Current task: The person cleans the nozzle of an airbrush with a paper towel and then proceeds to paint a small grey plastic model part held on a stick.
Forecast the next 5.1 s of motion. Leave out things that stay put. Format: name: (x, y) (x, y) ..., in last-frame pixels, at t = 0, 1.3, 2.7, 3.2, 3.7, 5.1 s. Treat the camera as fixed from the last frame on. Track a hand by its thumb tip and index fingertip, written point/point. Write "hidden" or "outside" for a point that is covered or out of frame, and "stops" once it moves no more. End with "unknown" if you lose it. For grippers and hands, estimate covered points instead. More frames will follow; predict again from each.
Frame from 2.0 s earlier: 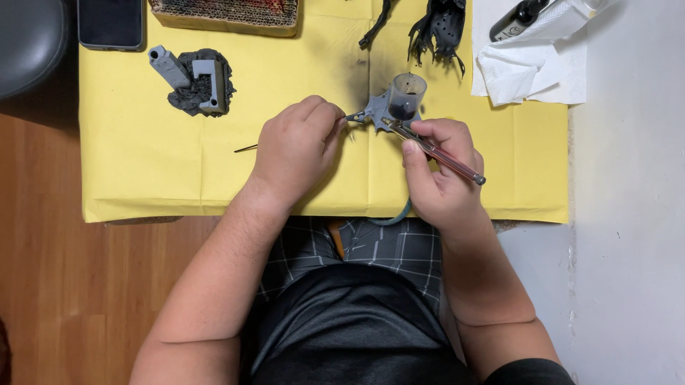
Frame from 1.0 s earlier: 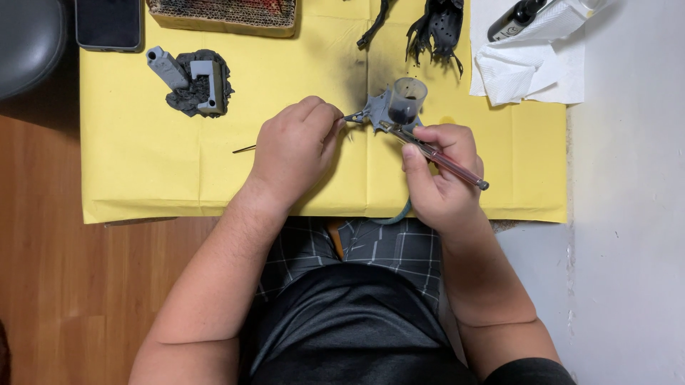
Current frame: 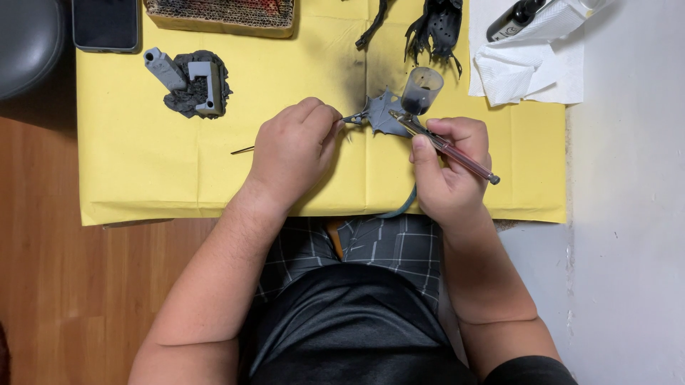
airbrush with red handle and clear paint cup: (437, 139) (441, 153) (439, 158) (433, 153) (447, 144) (433, 150)
right hand: (423, 136)/(432, 126) (425, 145)/(433, 137) (425, 149)/(434, 141) (417, 147)/(428, 139) (433, 138)/(441, 127) (419, 140)/(427, 129)

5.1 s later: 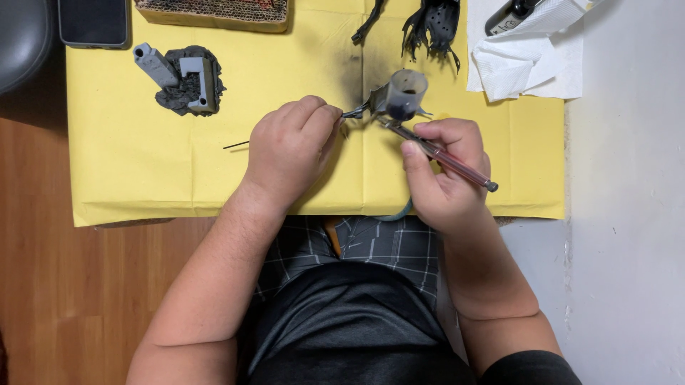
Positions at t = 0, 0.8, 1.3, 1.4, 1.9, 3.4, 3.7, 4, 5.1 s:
airbrush with red handle and clear paint cup: (430, 148) (421, 150) (433, 150) (441, 144) (438, 142) (446, 142) (450, 137) (446, 142) (445, 146)
right hand: (416, 138)/(425, 127) (410, 143)/(418, 134) (419, 139)/(427, 128) (426, 134)/(434, 120) (429, 133)/(433, 123) (434, 134)/(444, 127) (435, 128)/(447, 120) (434, 130)/(446, 123) (431, 137)/(444, 131)

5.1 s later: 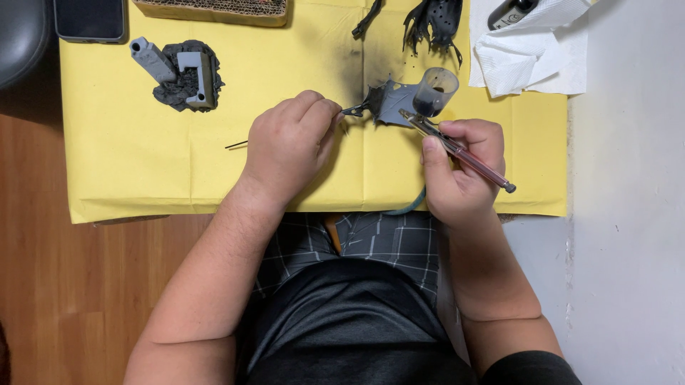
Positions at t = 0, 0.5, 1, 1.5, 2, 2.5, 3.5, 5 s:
airbrush with red handle and clear paint cup: (447, 142) (454, 138) (447, 143) (453, 134) (454, 136) (448, 158) (455, 139) (463, 134)
grey cape-shaped model part on a clip stick: (392, 104) (393, 108) (392, 108) (393, 109) (393, 110) (392, 107) (387, 102) (389, 90)
right hand: (433, 133)/(446, 127) (446, 129)/(452, 117) (439, 133)/(447, 123) (438, 124)/(451, 117) (438, 127)/(451, 120) (432, 146)/(444, 141) (440, 131)/(447, 117) (444, 127)/(457, 120)

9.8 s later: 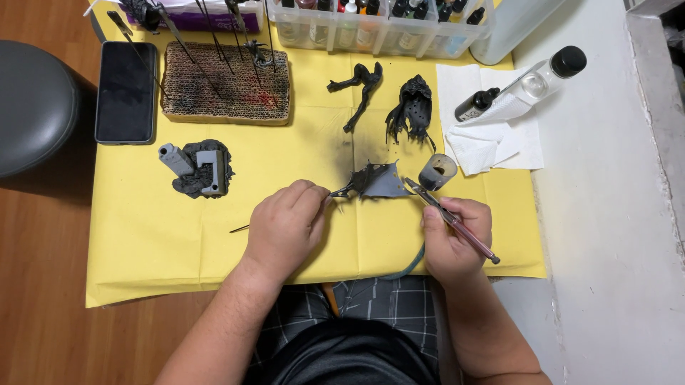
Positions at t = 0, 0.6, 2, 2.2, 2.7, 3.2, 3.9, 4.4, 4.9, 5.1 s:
airbrush with red handle and clear paint cup: (447, 215) (451, 214) (425, 235) (434, 226) (451, 218) (449, 220) (428, 234) (445, 223) (448, 225) (441, 229)
right hand: (432, 206)/(445, 203) (436, 203)/(449, 201) (411, 226)/(423, 221) (418, 220)/(429, 216) (435, 209)/(449, 205) (435, 209)/(449, 208) (414, 225)/(426, 221) (431, 216)/(443, 213) (434, 214)/(449, 214) (426, 219)/(439, 216)

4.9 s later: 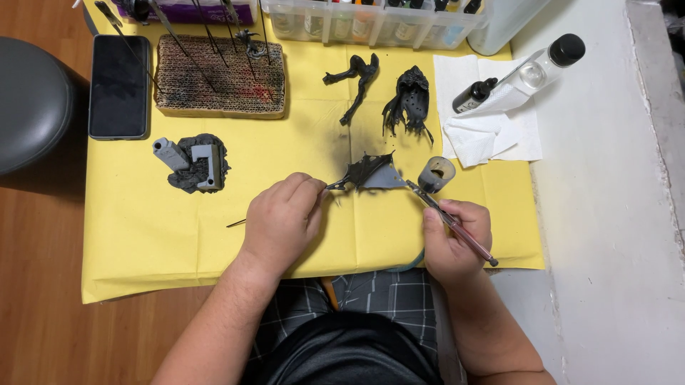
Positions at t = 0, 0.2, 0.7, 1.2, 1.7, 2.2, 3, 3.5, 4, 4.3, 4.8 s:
airbrush with red handle and clear paint cup: (446, 217) (439, 221) (430, 226) (451, 218) (429, 226) (446, 218) (441, 222) (441, 225) (441, 223) (452, 220) (429, 229)
right hand: (432, 207)/(447, 206) (424, 211)/(437, 209) (415, 217)/(427, 214) (437, 208)/(451, 206) (414, 218)/(427, 215) (434, 210)/(447, 208) (427, 212)/(441, 210) (424, 214)/(438, 213) (425, 213)/(438, 211) (436, 209)/(449, 208) (415, 221)/(427, 218)

